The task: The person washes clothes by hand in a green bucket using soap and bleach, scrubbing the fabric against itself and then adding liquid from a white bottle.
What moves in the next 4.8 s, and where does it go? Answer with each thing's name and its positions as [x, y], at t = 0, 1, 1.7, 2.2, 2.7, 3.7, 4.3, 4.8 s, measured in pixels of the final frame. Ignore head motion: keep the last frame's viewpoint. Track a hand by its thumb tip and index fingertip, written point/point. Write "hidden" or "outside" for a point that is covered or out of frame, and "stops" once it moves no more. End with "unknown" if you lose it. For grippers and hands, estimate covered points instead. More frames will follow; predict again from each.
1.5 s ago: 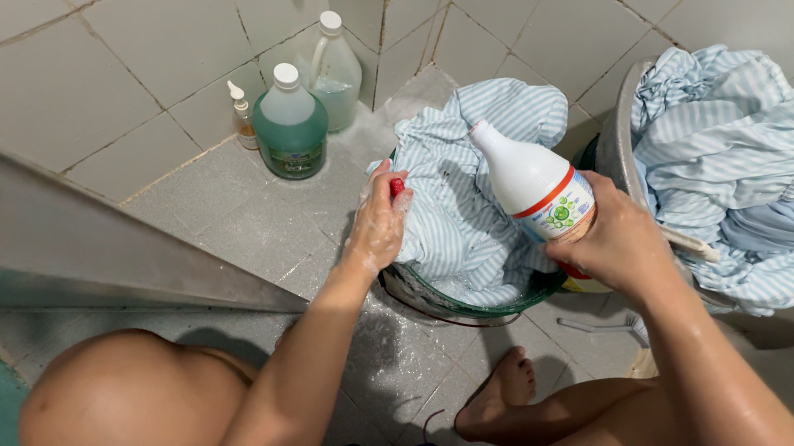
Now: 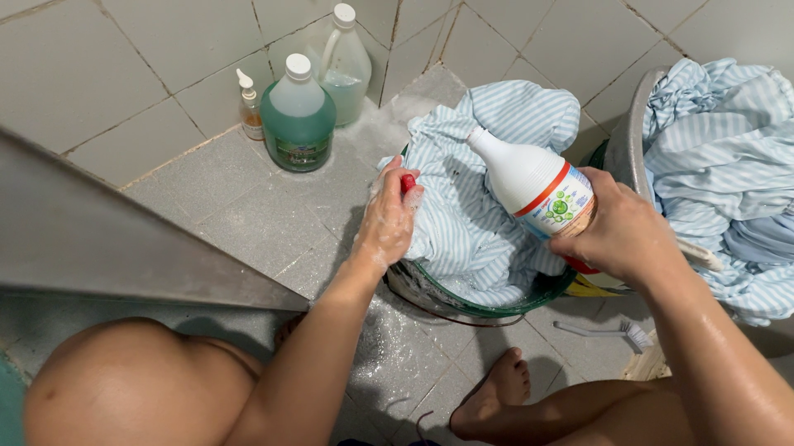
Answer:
white bleach bottle: [536, 190] [538, 193] [497, 248] [471, 271] [465, 255] [534, 258] [520, 250] [396, 122]
red bottle cap: [407, 183] [463, 81] [489, 189] [501, 240] [527, 241] [591, 243] [512, 196] [348, 56]
white ridged soap bar: [695, 253] [695, 253] [695, 253] [695, 253] [695, 253] hidden [682, 248] [517, 284]
blue and white striped cloth: [478, 204] [487, 177] stops
left hand: [419, 189]/[411, 176] [478, 91]/[466, 76] [487, 207]/[484, 203] [434, 209]/[446, 202] [487, 249]/[478, 224] [558, 263]/[555, 230] [547, 196]/[525, 207] [381, 27]/[368, 59]
right hand: [553, 247]/[580, 173] [523, 255]/[556, 187] [475, 285]/[536, 177] [496, 234]/[483, 215] [508, 275]/[469, 230] [583, 264]/[569, 237] [698, 249]/[700, 236] [534, 286]/[516, 270]

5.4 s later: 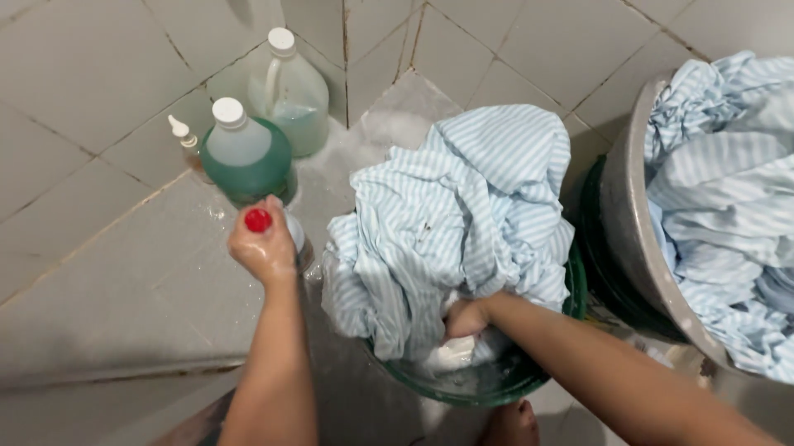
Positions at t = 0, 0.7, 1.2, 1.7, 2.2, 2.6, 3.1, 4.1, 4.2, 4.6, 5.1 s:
white bleach bottle: [289, 238] [290, 272] stops
red bottle cap: [258, 221] [276, 244] stops
white ridged soap bar: [455, 351] [475, 236] [529, 282] [490, 294] [605, 314] [687, 328] [779, 345] stops
blue and white striped cloth: [453, 229] [465, 271] [453, 254] [489, 264] [479, 265] [526, 320] [519, 280] [482, 267] [484, 271] [479, 270] [508, 273]
left hand: [272, 199]/[268, 210] [415, 236]/[412, 212] [411, 238]/[395, 225] [467, 278]/[482, 266] [486, 299]/[508, 308] [571, 262]/[573, 296] [507, 221]/[513, 270] [491, 234]/[519, 237] [492, 238]/[518, 241] [496, 245]/[504, 253] [600, 320]/[584, 312]
right hand: [442, 346]/[444, 331] [466, 228]/[427, 197] [532, 296]/[509, 235] [479, 307]/[506, 253] [519, 297]/[507, 281] outside [690, 183]/[648, 240] [504, 249]/[505, 254] [524, 229]/[533, 261] [523, 233]/[516, 244] [645, 155]/[646, 200]

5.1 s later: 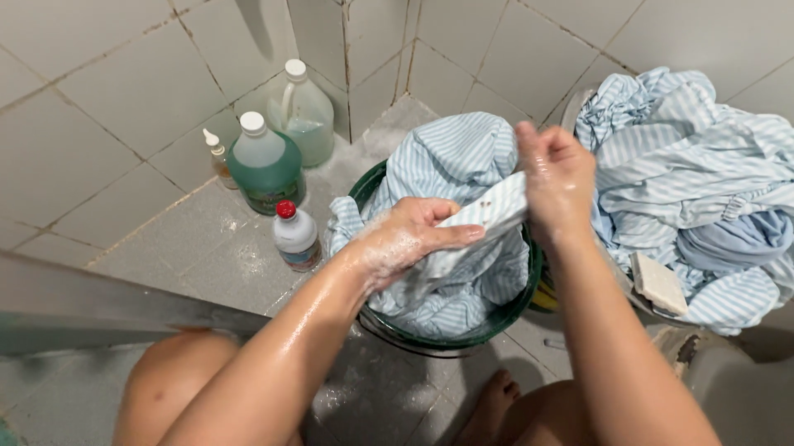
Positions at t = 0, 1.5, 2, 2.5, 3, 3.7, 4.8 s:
blue and white striped cloth: [447, 223] [433, 218] [429, 217] [433, 212] [432, 214] [433, 214] [444, 230]
left hand: [483, 229]/[483, 234] [443, 207]/[449, 215] [435, 206]/[453, 206] [435, 197]/[456, 198] [440, 200]/[453, 208] [445, 201]/[447, 215] [433, 168]/[446, 200]
right hand: [524, 134]/[529, 165] [445, 188]/[457, 211] [443, 175]/[464, 205] [433, 179]/[451, 208] [444, 173]/[463, 203] [418, 219]/[431, 223] [482, 198]/[480, 214]

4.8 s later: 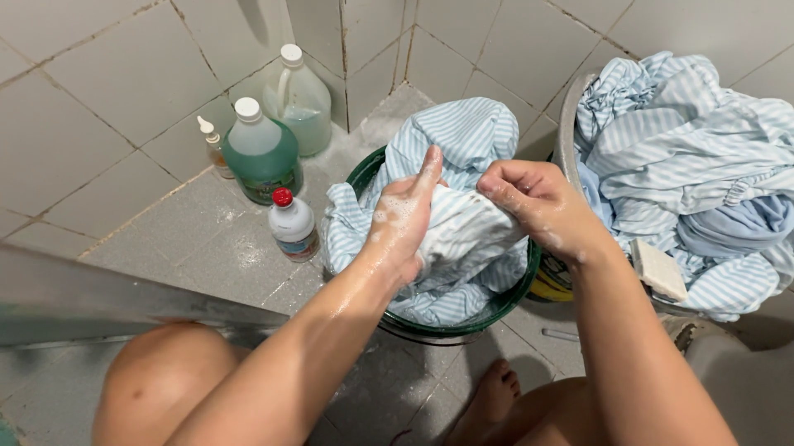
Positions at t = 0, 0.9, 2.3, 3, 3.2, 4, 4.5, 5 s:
blue and white striped cloth: [444, 217] [436, 202] [432, 206] [437, 233] [440, 217] [439, 227] [446, 230] [446, 202]
left hand: [433, 153]/[446, 186] [447, 166]/[450, 161] [409, 235]/[374, 210] [458, 217]/[464, 207] [471, 222]/[479, 214] [373, 176]/[358, 185] [434, 198]/[447, 196] [451, 103]/[448, 97]
right hand: [483, 183]/[480, 200] [449, 218]/[461, 177] [452, 244]/[523, 197] [363, 347]/[369, 316] [429, 249]/[432, 228] [447, 236]/[468, 216] [339, 310]/[368, 300] [500, 191]/[516, 168]

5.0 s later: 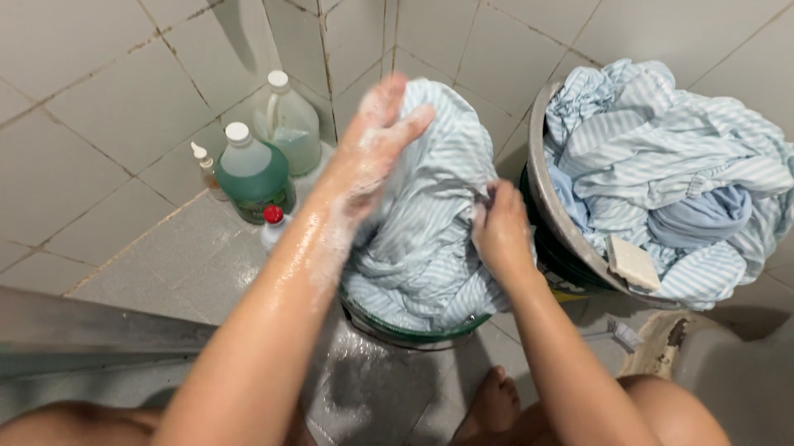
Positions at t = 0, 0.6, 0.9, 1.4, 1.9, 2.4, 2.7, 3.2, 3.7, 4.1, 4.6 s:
blue and white striped cloth: [424, 217] [446, 238] [430, 218] [432, 230] [414, 259] [431, 261] [404, 241] [431, 257] [443, 265] [383, 264] [428, 240]
left hand: [414, 129]/[415, 123] [401, 212]/[419, 211] [324, 141]/[354, 132] [434, 213]/[445, 209] [358, 302]/[363, 308] [399, 225]/[407, 209] [333, 167]/[375, 142] [419, 249]/[444, 245] [427, 274]/[423, 240] [269, 213]/[322, 193] [454, 278]/[438, 261]
right hand: [478, 204]/[491, 182] [525, 173]/[514, 181] [493, 204]/[489, 182] [390, 242]/[406, 231] [447, 263]/[440, 231] [524, 208]/[503, 178] [448, 282]/[442, 262] [348, 343]/[363, 322] [489, 190]/[498, 195] [454, 263]/[474, 276] [387, 289]/[398, 271]

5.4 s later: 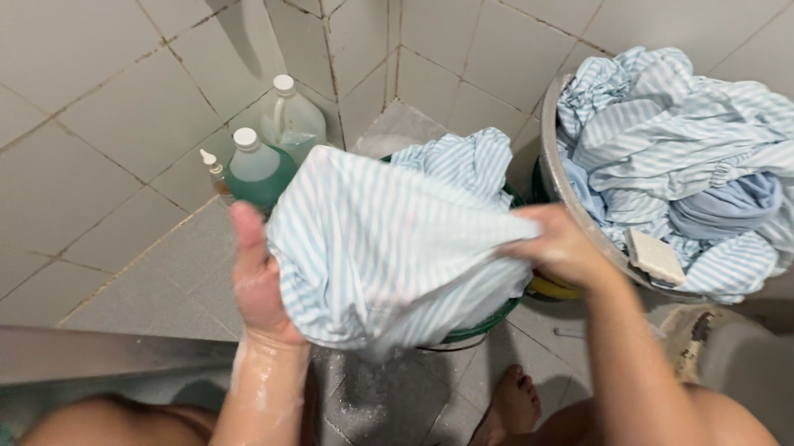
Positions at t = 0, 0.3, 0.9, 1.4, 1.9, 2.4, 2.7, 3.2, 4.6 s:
blue and white striped cloth: [399, 242] [431, 233] [428, 222] [425, 220] [435, 226] [429, 235] [420, 238] [438, 231] [443, 248]
left hand: [236, 206]/[328, 176] [398, 218]/[429, 215] [372, 158]/[389, 147] [383, 251]/[362, 229] [411, 206]/[456, 211] [395, 199]/[425, 203] [345, 205]/[383, 200] [425, 226]/[440, 226] [450, 144]/[464, 151]
right hand: [505, 248]/[503, 238] [451, 257]/[447, 221] [456, 195]/[473, 158] [487, 236]/[485, 242] [397, 299]/[398, 274] [399, 275]/[407, 245] [429, 243]/[442, 237] [396, 259]/[398, 250] [456, 175]/[468, 210]

